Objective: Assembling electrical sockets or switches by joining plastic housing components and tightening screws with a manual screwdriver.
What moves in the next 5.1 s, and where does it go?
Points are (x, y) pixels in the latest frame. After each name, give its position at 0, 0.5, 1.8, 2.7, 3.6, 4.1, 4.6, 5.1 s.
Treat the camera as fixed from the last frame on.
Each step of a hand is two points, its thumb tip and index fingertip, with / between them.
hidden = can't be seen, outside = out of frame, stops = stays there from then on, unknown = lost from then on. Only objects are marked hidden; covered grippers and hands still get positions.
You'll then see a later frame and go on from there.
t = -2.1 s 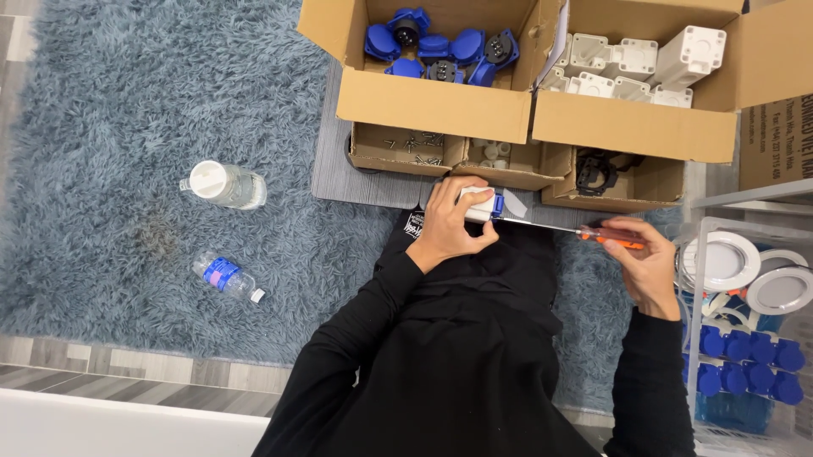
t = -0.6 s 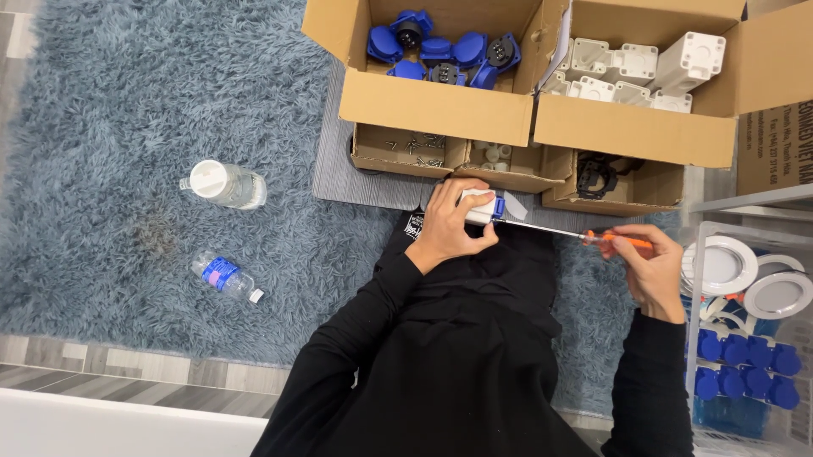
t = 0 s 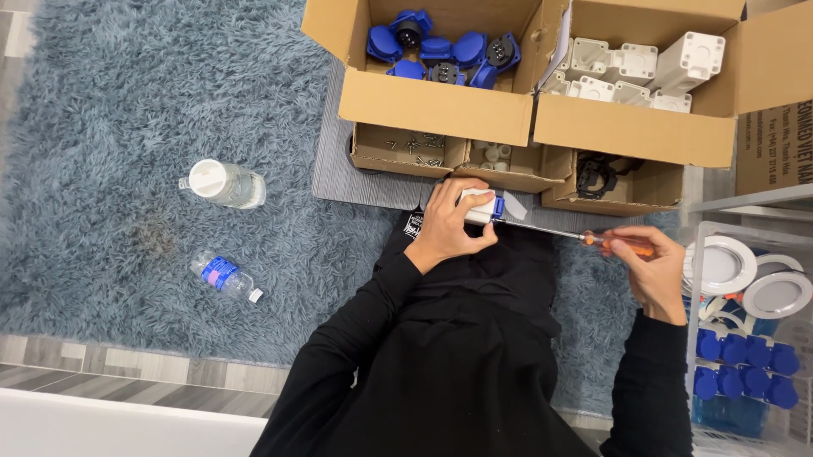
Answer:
orange-handled screwdriver: (583, 237) (584, 239) (588, 238) (592, 243) (597, 238) (598, 243) (586, 247) (583, 245)
left hand: (489, 223)/(490, 194) (490, 223)/(491, 195) (490, 224)/(492, 196) (469, 195)/(479, 187) (492, 229)/(497, 199) (478, 226)/(494, 190) (473, 226)/(490, 208) (496, 235)/(494, 195)
right hand: (614, 245)/(617, 232) (616, 239)/(614, 230) (624, 242)/(623, 232) (634, 256)/(635, 247) (647, 253)/(644, 241) (655, 250)/(650, 245) (640, 251)/(636, 247) (635, 246)/(628, 244)

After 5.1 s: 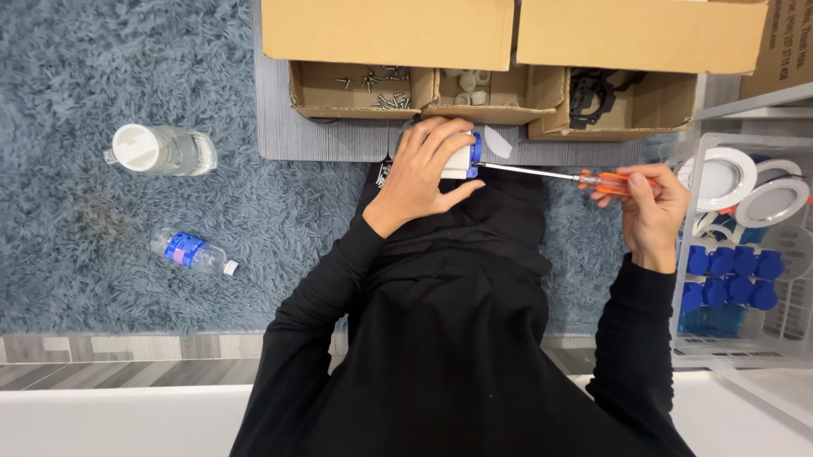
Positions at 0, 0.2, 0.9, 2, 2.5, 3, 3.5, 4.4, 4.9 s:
orange-handled screwdriver: (577, 178) (574, 177) (569, 176) (567, 175) (566, 179) (561, 183) (556, 182) stops
left hand: (479, 180)/(472, 135) (476, 176)/(478, 140) (471, 171)/(480, 145) (473, 172)/(478, 150) (469, 173)/(474, 151) (469, 176)/(475, 154) (464, 178)/(473, 151) stops
right hand: (635, 175)/(628, 173) (635, 168)/(618, 174) (599, 199)/(610, 181) (603, 184)/(610, 170) (602, 187)/(606, 172) (604, 180)/(599, 175) (588, 194)/(593, 174) (593, 192)/(597, 179) (586, 196)/(595, 183)

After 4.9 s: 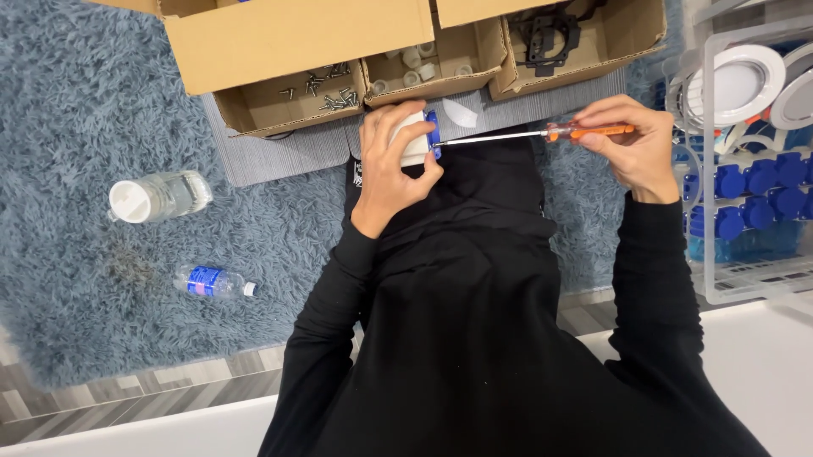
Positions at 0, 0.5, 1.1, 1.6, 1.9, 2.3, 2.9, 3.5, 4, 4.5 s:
right hand: (580, 140)/(588, 124) (589, 129)/(580, 112) (574, 136)/(573, 115) (563, 140)/(575, 115) (579, 119)/(572, 113) (580, 127)/(573, 110) (575, 132)/(576, 113) (569, 144)/(579, 119) (570, 139)/(583, 122) (582, 143)/(585, 124)

